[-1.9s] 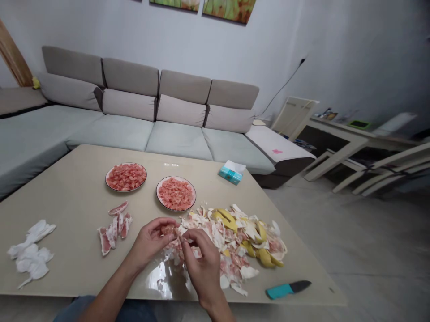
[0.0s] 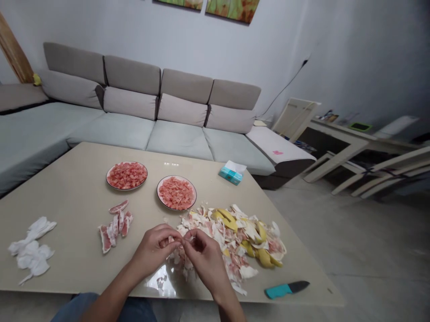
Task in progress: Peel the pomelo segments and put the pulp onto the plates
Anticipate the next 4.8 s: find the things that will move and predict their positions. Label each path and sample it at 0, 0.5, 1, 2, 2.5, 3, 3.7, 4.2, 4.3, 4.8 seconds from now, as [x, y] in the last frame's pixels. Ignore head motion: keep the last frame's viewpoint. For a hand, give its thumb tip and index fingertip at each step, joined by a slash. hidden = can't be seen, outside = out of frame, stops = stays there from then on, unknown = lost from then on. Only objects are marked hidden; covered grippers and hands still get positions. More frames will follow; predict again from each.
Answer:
pink pomelo segment: [172, 240] [171, 234] [171, 235] [172, 237] [172, 243] [173, 241] [171, 244] [167, 247] [167, 247] [170, 243]
left hand: [181, 242]/[184, 241] [178, 234]/[176, 232] [180, 237]/[176, 234] [179, 237]/[177, 238] [181, 240]/[178, 243] [182, 238]/[182, 245] [180, 236]/[178, 249] [177, 231]/[181, 241] [177, 230]/[181, 242] [177, 230]/[176, 246]
right hand: [182, 238]/[184, 243] [178, 238]/[181, 226] [179, 236]/[176, 239] [178, 238]/[178, 242] [182, 242]/[181, 247] [184, 244]/[182, 248] [179, 240]/[178, 243] [188, 235]/[182, 233] [188, 236]/[181, 232] [177, 237]/[172, 236]

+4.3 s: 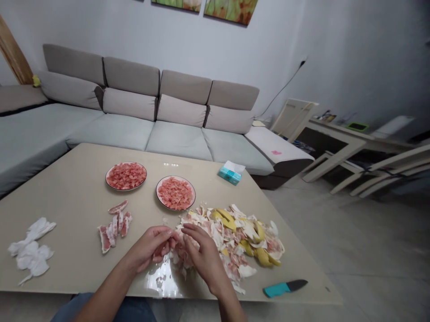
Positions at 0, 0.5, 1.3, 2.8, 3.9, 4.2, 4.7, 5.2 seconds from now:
pink pomelo segment: [165, 246] [169, 243] [165, 241] [174, 238] [167, 231] [170, 231] [170, 232] [174, 237]
left hand: [175, 229]/[180, 241] [176, 229]/[175, 245] [172, 247]/[179, 221] [170, 240]/[181, 237] [172, 229]/[173, 226] [174, 232]/[174, 230] [174, 234]/[175, 233] [173, 234]/[173, 234]
right hand: [186, 236]/[180, 231] [175, 237]/[171, 236] [170, 238]/[163, 231] [184, 241]/[178, 240] [184, 241]/[181, 232] [175, 237]/[174, 233] [175, 237]/[172, 235] [182, 237]/[176, 236]

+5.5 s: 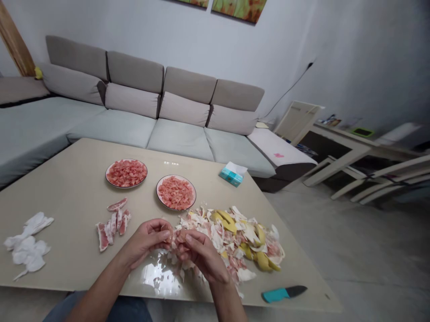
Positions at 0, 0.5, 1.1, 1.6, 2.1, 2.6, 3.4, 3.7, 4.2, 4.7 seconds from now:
pink pomelo segment: [169, 238] [164, 233] [166, 232] [158, 226] [164, 225] [168, 230] [167, 228] [168, 229] [169, 231] [171, 231]
right hand: [186, 237]/[178, 237] [181, 210]/[179, 207] [171, 233]/[168, 229] [180, 195]/[178, 195] [174, 222]/[171, 221] [179, 229]/[174, 231] [180, 230]/[182, 242] [177, 230]/[173, 228] [177, 232]/[172, 232] [182, 231]/[176, 232]

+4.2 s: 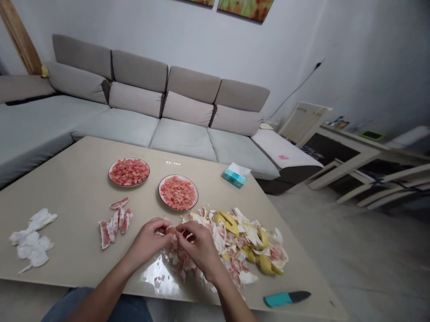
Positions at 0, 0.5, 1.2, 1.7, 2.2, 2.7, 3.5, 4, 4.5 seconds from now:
pink pomelo segment: [171, 231] [173, 232] [170, 229] [170, 230] [171, 235] [171, 233] [168, 229] [171, 232] [163, 225]
left hand: [174, 234]/[175, 231] [174, 235]/[176, 232] [174, 232]/[176, 229] [172, 228]/[173, 228] [178, 240]/[177, 235] [175, 232]/[175, 231] [171, 226]/[172, 225] [172, 228]/[173, 228] [166, 222]/[168, 218]
right hand: [179, 232]/[174, 232] [184, 232]/[178, 233] [184, 240]/[182, 249] [190, 239]/[183, 240] [178, 238]/[175, 235] [188, 224]/[183, 226] [170, 230]/[170, 228] [176, 228]/[173, 229] [181, 199]/[181, 195]

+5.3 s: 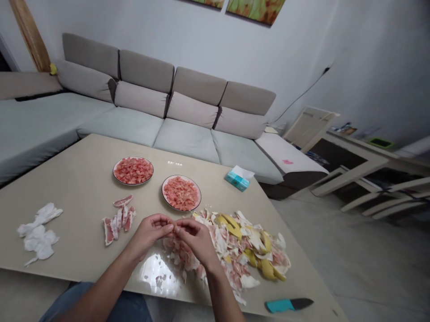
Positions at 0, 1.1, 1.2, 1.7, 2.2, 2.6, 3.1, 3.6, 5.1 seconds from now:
pink pomelo segment: [172, 227] [169, 222] [169, 224] [173, 227] [165, 221] [171, 226] [176, 227] [172, 230] [168, 221]
left hand: [176, 226]/[175, 224] [172, 221]/[170, 220] [173, 223]/[172, 221] [173, 223]/[173, 223] [170, 218]/[168, 218] [175, 223]/[174, 223] [175, 225]/[176, 226] [173, 222]/[174, 223] [174, 220]/[172, 221]
right hand: [175, 227]/[174, 225] [176, 219]/[174, 216] [173, 225]/[172, 224] [179, 225]/[176, 225] [189, 198]/[187, 194] [174, 230]/[173, 227] [179, 228]/[176, 229] [182, 226]/[177, 226] [172, 220]/[171, 218]

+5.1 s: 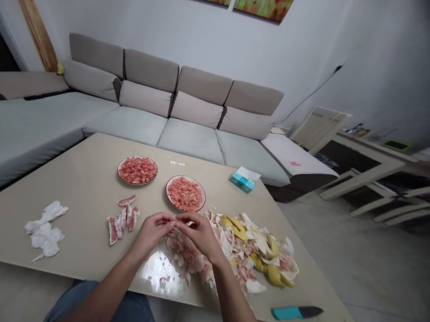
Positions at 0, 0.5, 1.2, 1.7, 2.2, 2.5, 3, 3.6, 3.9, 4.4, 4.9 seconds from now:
pink pomelo segment: [173, 223] [176, 227] [178, 227] [178, 229] [179, 230] [177, 232] [182, 233] [183, 234] [191, 238] [189, 236] [187, 237]
left hand: [179, 222]/[177, 222] [180, 225]/[180, 225] [179, 227]/[180, 227] [180, 228]/[181, 230] [183, 227]/[182, 229] [182, 230]/[182, 232] [181, 232]/[185, 232] [183, 230]/[182, 231] [181, 228]/[181, 229] [183, 233]/[189, 232] [184, 234]/[187, 237]
right hand: [178, 222]/[176, 219] [182, 227]/[181, 227] [182, 228]/[180, 225] [183, 228]/[183, 230] [185, 230]/[182, 231] [185, 234]/[183, 232] [185, 235]/[185, 229] [189, 237]/[186, 233] [195, 237]/[192, 232] [194, 239]/[191, 232] [190, 238]/[187, 232]

